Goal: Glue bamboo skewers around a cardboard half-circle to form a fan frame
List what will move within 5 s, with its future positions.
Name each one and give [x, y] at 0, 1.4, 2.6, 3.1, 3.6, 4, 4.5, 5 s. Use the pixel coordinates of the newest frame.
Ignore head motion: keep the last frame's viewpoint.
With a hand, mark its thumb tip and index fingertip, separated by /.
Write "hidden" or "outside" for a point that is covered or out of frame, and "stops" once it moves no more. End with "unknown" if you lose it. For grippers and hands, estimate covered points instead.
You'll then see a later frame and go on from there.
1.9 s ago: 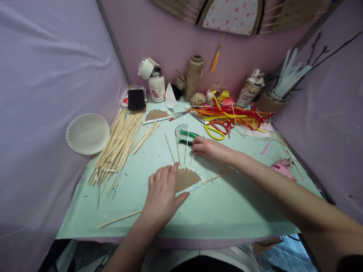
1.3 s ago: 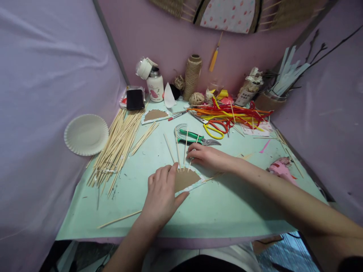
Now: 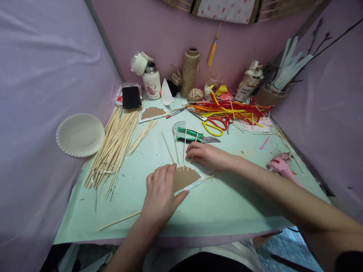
left hand: [182, 187]/[178, 166] [199, 197]/[202, 185] [198, 199]/[200, 192] stops
right hand: [191, 158]/[186, 161] [219, 144]/[214, 143] [193, 160]/[189, 162] [192, 159]/[189, 161] [193, 161]/[191, 163] stops

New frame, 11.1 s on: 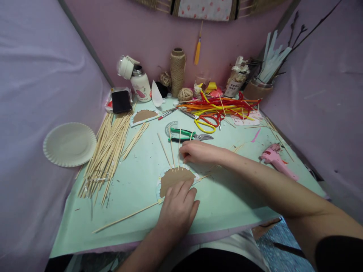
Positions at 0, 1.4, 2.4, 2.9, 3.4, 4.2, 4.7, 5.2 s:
left hand: [194, 198]/[196, 193] [181, 188]/[173, 170] [180, 185]/[171, 170] [181, 186]/[169, 170] [203, 196]/[202, 185] [207, 193]/[212, 192] [205, 192]/[210, 192] [203, 192]/[211, 190]
right hand: [185, 159]/[186, 161] [192, 163]/[189, 156] [184, 165]/[178, 160] [186, 166]/[179, 158] [225, 148]/[220, 150] [226, 154]/[221, 157] [224, 151]/[221, 154] [223, 146]/[222, 150]

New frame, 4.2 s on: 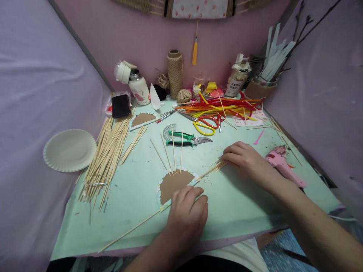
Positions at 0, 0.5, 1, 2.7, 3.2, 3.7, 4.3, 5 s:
pink hot glue gun: [282, 164] [282, 164] [282, 164] [298, 157] [214, 171] [201, 178] [200, 178] [203, 175]
short bamboo skewer: hidden hidden [218, 153] [161, 176] [151, 181] stops
left hand: [203, 201]/[208, 199] [200, 199]/[206, 199] [199, 200]/[206, 197] [175, 191]/[179, 194] [167, 193]/[174, 198] stops
right hand: [225, 159]/[220, 161] [223, 155]/[220, 158] [222, 150]/[221, 153] [293, 163]/[290, 166] [219, 179]/[228, 196] [206, 183]/[220, 202] [203, 183]/[218, 200] [205, 180]/[221, 198]

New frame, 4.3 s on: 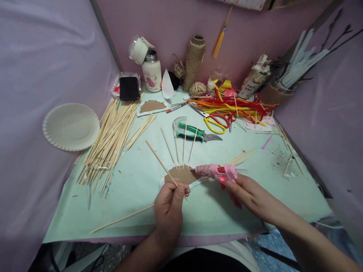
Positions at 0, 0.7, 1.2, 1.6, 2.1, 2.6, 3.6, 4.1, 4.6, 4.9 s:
pink hot glue gun: [218, 173] [220, 171] [220, 170] [243, 166] [285, 174] [281, 164] stops
short bamboo skewer: [166, 170] [166, 170] [166, 170] [166, 170] [199, 161] [214, 164] [198, 152] stops
left hand: [181, 184]/[186, 193] [181, 184]/[186, 193] [181, 184]/[186, 193] [181, 183]/[185, 192] [201, 190]/[205, 196] [206, 193]/[208, 192] [204, 195]/[208, 194] [205, 195]/[209, 193] [205, 195]/[209, 193] [189, 187]/[185, 171]
right hand: [221, 178]/[230, 197] [222, 176]/[232, 196] [221, 175]/[230, 193] [243, 173]/[240, 175] [281, 176]/[287, 168] [213, 170]/[208, 172] [197, 150]/[197, 153] [197, 150]/[198, 155] [197, 150]/[198, 155] [198, 152]/[195, 153]

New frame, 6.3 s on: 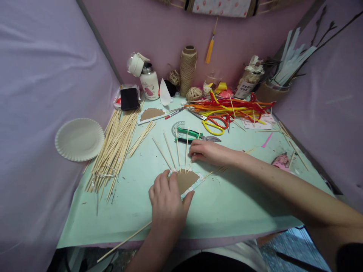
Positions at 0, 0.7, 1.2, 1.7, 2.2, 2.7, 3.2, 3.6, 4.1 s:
left hand: [186, 188]/[176, 174] [187, 188]/[176, 174] [186, 187]/[176, 175] [187, 188]/[177, 175] [186, 188]/[177, 175] [215, 201]/[211, 186] [219, 204]/[219, 196] stops

